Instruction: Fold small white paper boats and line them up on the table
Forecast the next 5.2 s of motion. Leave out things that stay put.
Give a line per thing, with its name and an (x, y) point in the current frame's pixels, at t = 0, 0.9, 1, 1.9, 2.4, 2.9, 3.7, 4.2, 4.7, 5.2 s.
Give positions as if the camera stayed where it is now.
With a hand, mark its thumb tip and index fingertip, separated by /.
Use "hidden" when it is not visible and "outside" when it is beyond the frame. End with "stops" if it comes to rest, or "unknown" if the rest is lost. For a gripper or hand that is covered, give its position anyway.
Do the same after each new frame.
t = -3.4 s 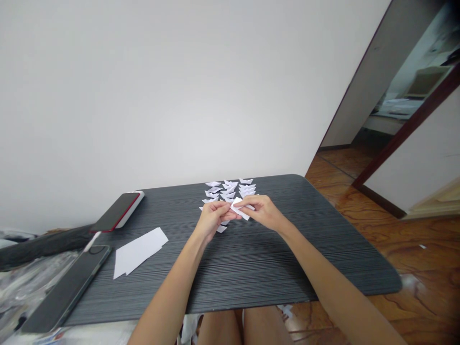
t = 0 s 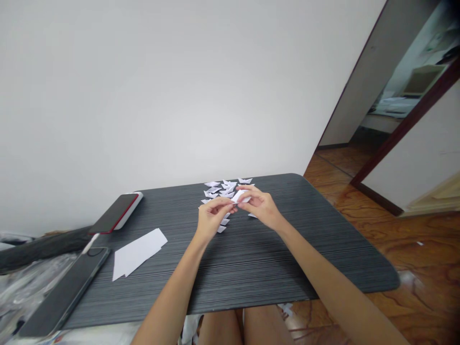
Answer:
small folded white paper: (239, 196) (238, 200) (239, 200) (237, 203) (236, 202) (237, 203) (236, 201) (233, 205) (233, 227) (249, 230)
left hand: (233, 206)/(236, 205) (233, 205)/(234, 203) (234, 207)/(235, 203) (238, 209)/(237, 218) (235, 205)/(235, 214) (233, 206)/(233, 214) (233, 206)/(234, 200) (229, 204)/(233, 200) (233, 216)/(234, 224) (248, 220)/(248, 214)
right hand: (239, 206)/(237, 203) (238, 202)/(244, 203) (239, 202)/(246, 204) (237, 204)/(245, 205) (241, 203)/(246, 187) (240, 210)/(239, 188) (235, 207)/(231, 197) (237, 204)/(229, 199) (242, 208)/(239, 213) (249, 219)/(240, 206)

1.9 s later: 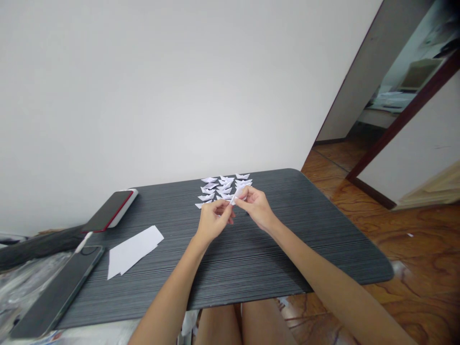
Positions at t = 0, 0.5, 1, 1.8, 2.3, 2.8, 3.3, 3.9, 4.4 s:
small folded white paper: (234, 199) (233, 197) (234, 199) (233, 197) (230, 201) (230, 223) (247, 226) (248, 244) (246, 242)
left hand: (235, 205)/(234, 214) (232, 201)/(232, 211) (230, 202)/(230, 210) (230, 202)/(231, 196) (226, 200)/(230, 196) (230, 213)/(231, 220) (245, 216)/(245, 210) (250, 257)/(255, 242) (249, 254)/(253, 248)
right hand: (234, 200)/(243, 200) (238, 199)/(243, 183) (237, 206)/(236, 183) (232, 203)/(228, 192) (234, 200)/(226, 195) (239, 204)/(236, 209) (246, 215)/(238, 202) (254, 244)/(247, 244) (253, 252)/(247, 251)

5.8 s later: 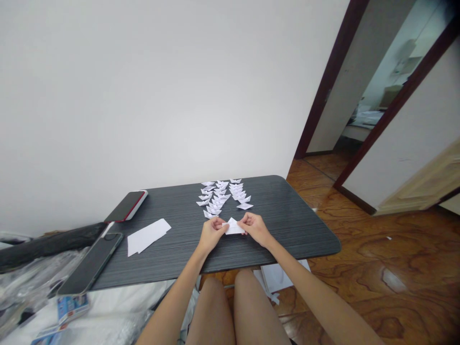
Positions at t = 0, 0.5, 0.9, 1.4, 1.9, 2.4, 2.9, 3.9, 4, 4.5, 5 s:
small folded white paper: (233, 227) (233, 230) (233, 229) (235, 233) (236, 232) (234, 221) (227, 193) stops
left hand: (230, 226)/(226, 224) (232, 229)/(230, 215) (228, 228)/(229, 230) (230, 235)/(233, 237) (232, 235)/(234, 234) (232, 222)/(234, 224) (226, 191)/(229, 192) (227, 195)/(230, 198) (228, 196)/(230, 199) (223, 196)/(226, 191) (224, 202)/(228, 198)
right hand: (236, 224)/(243, 224) (234, 229)/(234, 226) (239, 227)/(237, 228) (242, 233)/(239, 235) (240, 236)/(238, 232) (239, 221)/(238, 224) (226, 187)/(226, 192) (227, 192)/(226, 196) (228, 191)/(227, 196) (231, 187)/(232, 193) (231, 188)/(230, 190)

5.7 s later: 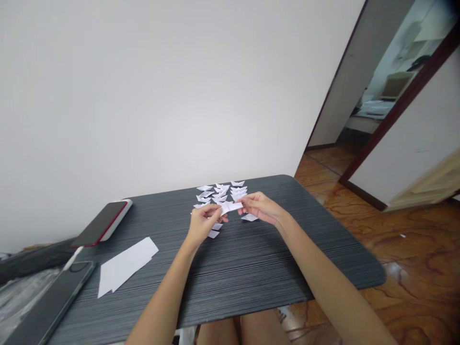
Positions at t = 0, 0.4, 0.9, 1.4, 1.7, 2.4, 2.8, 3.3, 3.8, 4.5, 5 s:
small folded white paper: (230, 207) (231, 211) (231, 210) (227, 203) (227, 202) (231, 219) (230, 221) (230, 220) (229, 221) (229, 217) (224, 218)
left hand: (224, 210)/(225, 209) (225, 212)/(225, 212) (222, 214)/(228, 213) (221, 206)/(223, 204) (221, 206)/(222, 204) (224, 220)/(225, 218) (224, 219)/(225, 216) (226, 219)/(225, 227) (229, 216)/(229, 224) (225, 218)/(224, 228) (226, 216)/(229, 223)
right hand: (242, 201)/(237, 203) (242, 214)/(236, 211) (240, 213)/(239, 209) (237, 204)/(235, 202) (236, 202)/(236, 200) (238, 216)/(238, 215) (234, 217)/(234, 218) (234, 215)/(236, 216) (227, 216)/(227, 219) (231, 211)/(235, 219) (228, 214)/(224, 213)

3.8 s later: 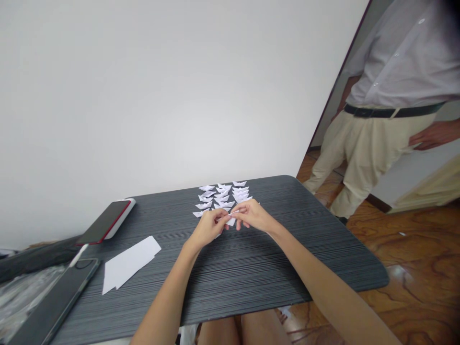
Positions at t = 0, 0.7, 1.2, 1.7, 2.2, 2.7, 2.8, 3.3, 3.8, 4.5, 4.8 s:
small folded white paper: (231, 220) (231, 217) (226, 218) (229, 210) (228, 214) (225, 211) (225, 212) (226, 209) (227, 208) (222, 222) (222, 217)
left hand: (231, 216)/(231, 223) (227, 217)/(226, 228) (228, 215)/(231, 223) (232, 216)/(228, 210) (227, 216)/(228, 202) (224, 212)/(223, 205) (223, 211)/(221, 202) (225, 217)/(228, 216) (228, 214)/(226, 204) (224, 212)/(221, 221) (224, 212)/(219, 225)
right hand: (229, 215)/(229, 218) (233, 211)/(237, 219) (230, 214)/(226, 213) (229, 213)/(224, 200) (232, 210)/(224, 201) (236, 214)/(225, 216) (234, 217)/(224, 217) (231, 216)/(228, 217) (229, 212)/(227, 206) (224, 221)/(228, 230) (226, 217)/(227, 227)

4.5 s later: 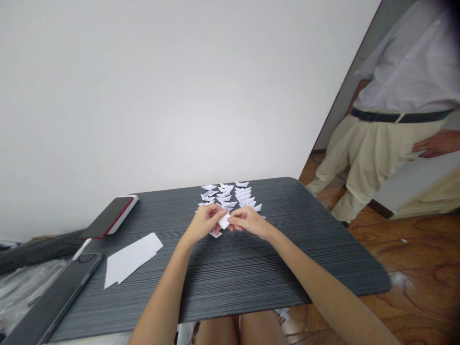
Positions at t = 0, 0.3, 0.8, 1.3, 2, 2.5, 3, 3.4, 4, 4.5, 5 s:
small folded white paper: (225, 221) (226, 217) (226, 214) (228, 222) (232, 207) (229, 206) (231, 205) (231, 209) (232, 216) (232, 217) (230, 211)
left hand: (228, 211)/(224, 220) (227, 211)/(222, 224) (229, 217)/(223, 224) (232, 211)/(230, 220) (230, 213)/(232, 206) (228, 210)/(227, 206) (227, 210)/(226, 207) (228, 210)/(227, 210) (230, 213)/(231, 213) (232, 212)/(234, 202) (228, 213)/(231, 218)
right hand: (227, 220)/(231, 229) (229, 217)/(230, 226) (229, 224)/(224, 205) (229, 219)/(229, 215) (235, 212)/(231, 205) (234, 209)/(235, 207) (237, 208)/(239, 207) (235, 210)/(240, 208) (233, 212)/(235, 212) (234, 212)/(234, 210) (234, 207)/(230, 210)

